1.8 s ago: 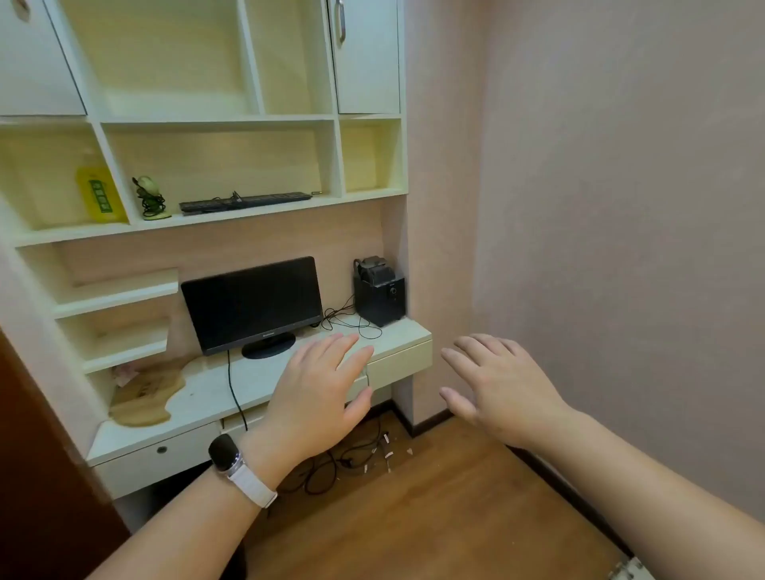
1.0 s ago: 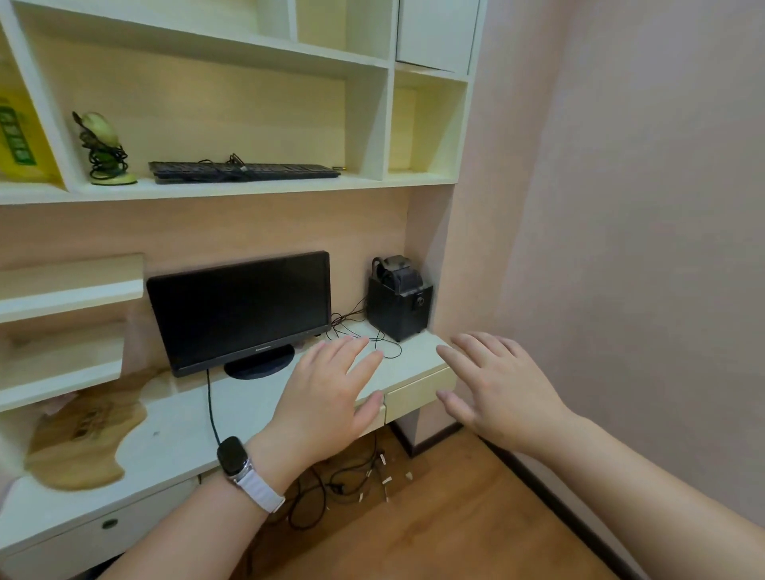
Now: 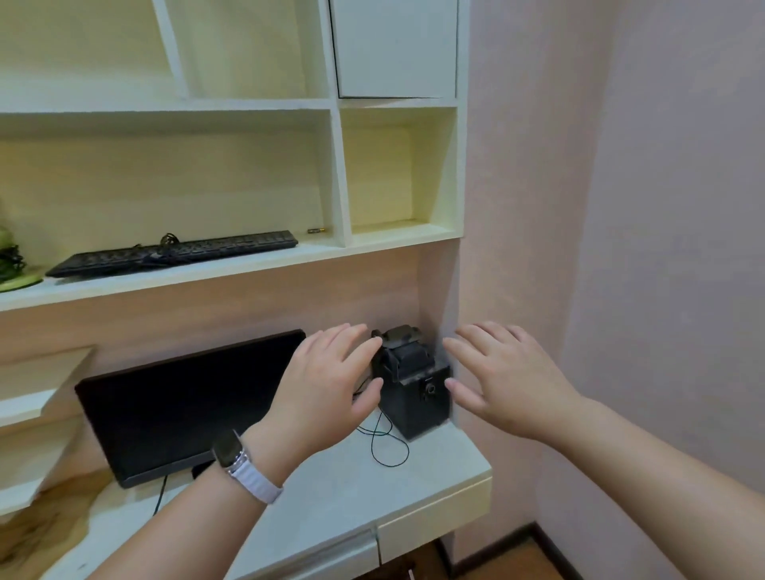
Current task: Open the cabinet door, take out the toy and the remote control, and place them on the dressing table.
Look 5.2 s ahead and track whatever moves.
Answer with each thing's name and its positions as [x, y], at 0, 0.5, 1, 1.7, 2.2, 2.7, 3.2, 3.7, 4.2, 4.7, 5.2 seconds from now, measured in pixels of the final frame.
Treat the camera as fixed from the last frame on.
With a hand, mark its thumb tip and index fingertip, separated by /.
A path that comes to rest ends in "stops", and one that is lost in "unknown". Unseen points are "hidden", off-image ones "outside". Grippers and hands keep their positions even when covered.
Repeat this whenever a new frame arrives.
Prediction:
white cabinet door with metal handle: [396, 48] [396, 48] [396, 48] [396, 48] outside outside outside outside stops
white and purple toy: hidden hidden hidden hidden hidden hidden [406, 54] [406, 54] [406, 54] [386, 56] [382, 50]
left hand: [373, 381]/[370, 344] [357, 306]/[355, 279] [336, 188]/[337, 164] [339, 149]/[337, 119] [340, 148]/[340, 121] [366, 147]/[363, 104] [370, 138]/[365, 102] [374, 125]/[367, 98] [390, 73]/[383, 45] [366, 81]/[369, 75] [359, 66]/[361, 74]
right hand: [454, 381]/[456, 349] [414, 303]/[418, 282] [365, 196]/[373, 176] [345, 101]/[335, 75] [347, 87]/[347, 74] [384, 83]/[382, 70] [512, 57]/[522, 48] [518, 80]/[532, 71] [427, 69]/[427, 43] [380, 74]/[377, 42] [379, 63]/[382, 40]

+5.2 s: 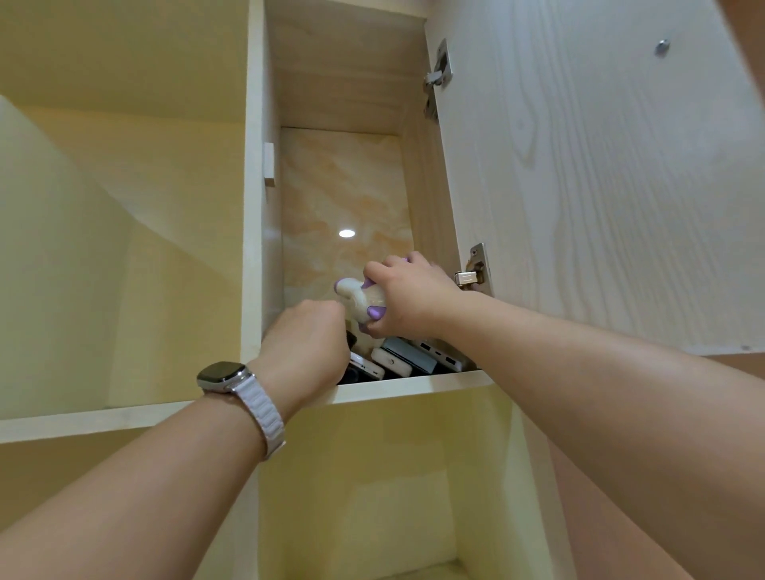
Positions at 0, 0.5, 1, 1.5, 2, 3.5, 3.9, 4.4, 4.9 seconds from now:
white and purple toy: [373, 300] [374, 260] [395, 280] [460, 409] hidden hidden hidden hidden hidden
black remote control: [349, 340] [319, 287] [276, 292] [259, 397] outside hidden hidden hidden hidden
left hand: [330, 326]/[332, 337] [303, 306]/[313, 289] [260, 317]/[243, 272] [254, 430]/[253, 384] outside unknown
right hand: [367, 317]/[371, 288] [349, 257]/[359, 226] [366, 260]/[396, 223] [433, 363]/[478, 321] unknown

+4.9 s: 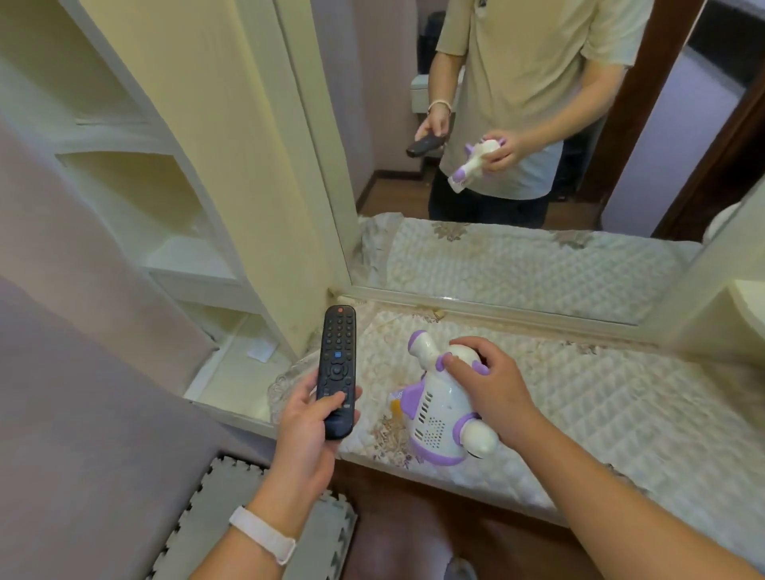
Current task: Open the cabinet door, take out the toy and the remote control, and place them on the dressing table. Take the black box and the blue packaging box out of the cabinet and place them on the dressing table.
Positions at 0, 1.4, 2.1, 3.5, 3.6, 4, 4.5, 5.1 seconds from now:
white and purple toy: [442, 404] [392, 322] [387, 316] hidden hidden hidden hidden hidden
black remote control: [337, 371] [353, 318] [351, 313] hidden hidden hidden hidden hidden
left hand: [342, 397]/[333, 365] [349, 335]/[351, 323] [345, 341]/[339, 330] unknown
right hand: [442, 358]/[447, 348] [393, 296]/[395, 296] [398, 311]/[400, 306] unknown

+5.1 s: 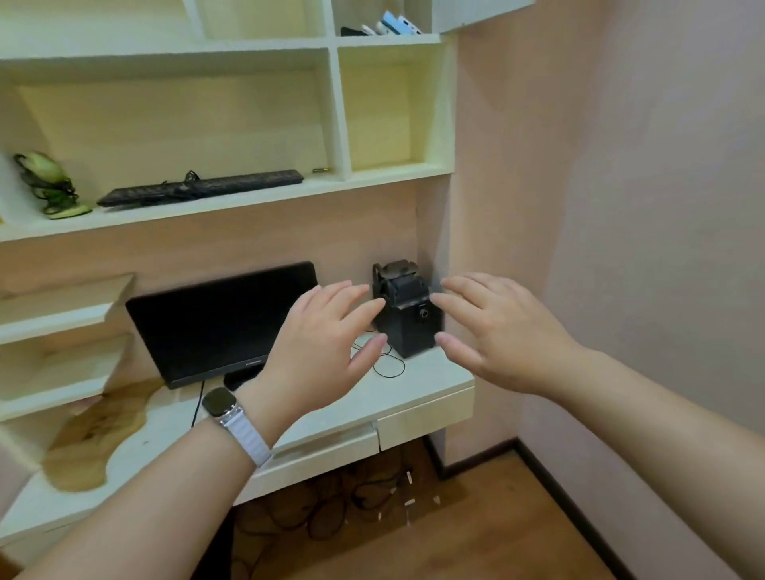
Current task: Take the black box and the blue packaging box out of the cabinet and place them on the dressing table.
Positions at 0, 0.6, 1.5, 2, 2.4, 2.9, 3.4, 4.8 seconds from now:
flat black box: [351, 32] [351, 32] [351, 32] [351, 32] [361, 37] [364, 37] [355, 42] [361, 19]
light blue packaging box: [394, 23] [394, 23] [394, 23] [394, 23] [391, 19] [393, 14] [400, 7] [430, 20]
left hand: [379, 336]/[375, 304] [321, 223]/[322, 206] [362, 82]/[356, 61] [371, 25]/[375, 9] [363, 37]/[367, 32] [367, 38]/[363, 33] [367, 35]/[351, 37] [353, 45]/[350, 43]
right hand: [442, 335]/[441, 300] [366, 218]/[375, 200] [399, 77]/[402, 63] [388, 13]/outside [396, 27]/[405, 26] [395, 19]/[405, 20] outside/[412, 0] [431, 51]/[440, 35]

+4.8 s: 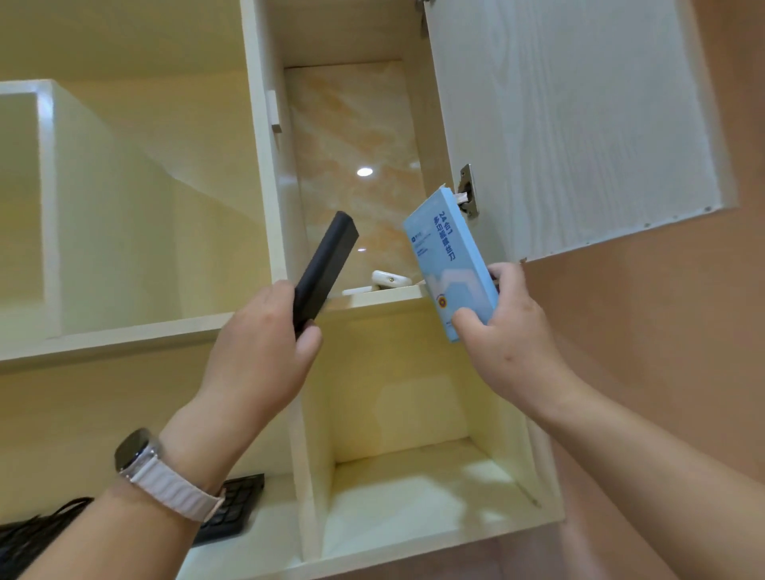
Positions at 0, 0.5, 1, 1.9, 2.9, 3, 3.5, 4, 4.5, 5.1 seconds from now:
flat black box: [323, 275] [293, 354] outside hidden hidden hidden hidden hidden hidden hidden
light blue packaging box: [451, 262] [410, 350] outside hidden hidden hidden hidden hidden hidden hidden
left hand: [306, 315]/[298, 314] [303, 400]/[289, 404] outside unknown
right hand: [463, 306]/[476, 280] [418, 408]/[429, 381] outside unknown

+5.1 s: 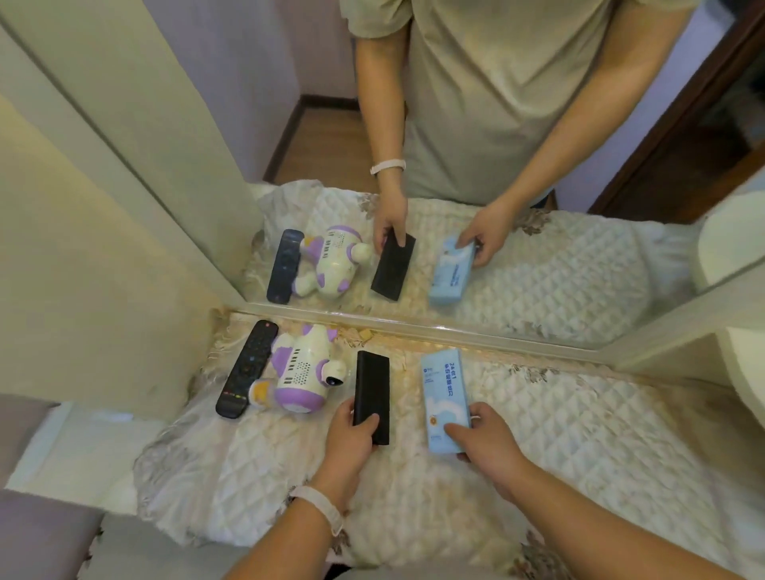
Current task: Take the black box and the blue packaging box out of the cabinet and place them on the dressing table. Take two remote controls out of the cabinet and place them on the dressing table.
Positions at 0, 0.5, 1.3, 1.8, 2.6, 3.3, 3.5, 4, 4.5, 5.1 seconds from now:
flat black box: [372, 397] [373, 380] [389, 398] [389, 398] hidden hidden hidden hidden hidden hidden
light blue packaging box: [446, 401] [425, 380] [440, 396] [440, 396] hidden hidden hidden hidden hidden hidden
left hand: [375, 416]/[368, 398] [373, 400]/[361, 379] [394, 452]/[380, 418] outside unknown
right hand: [449, 426]/[457, 418] [423, 400]/[435, 397] [457, 423]/[457, 394] [348, 574]/[337, 508] unknown

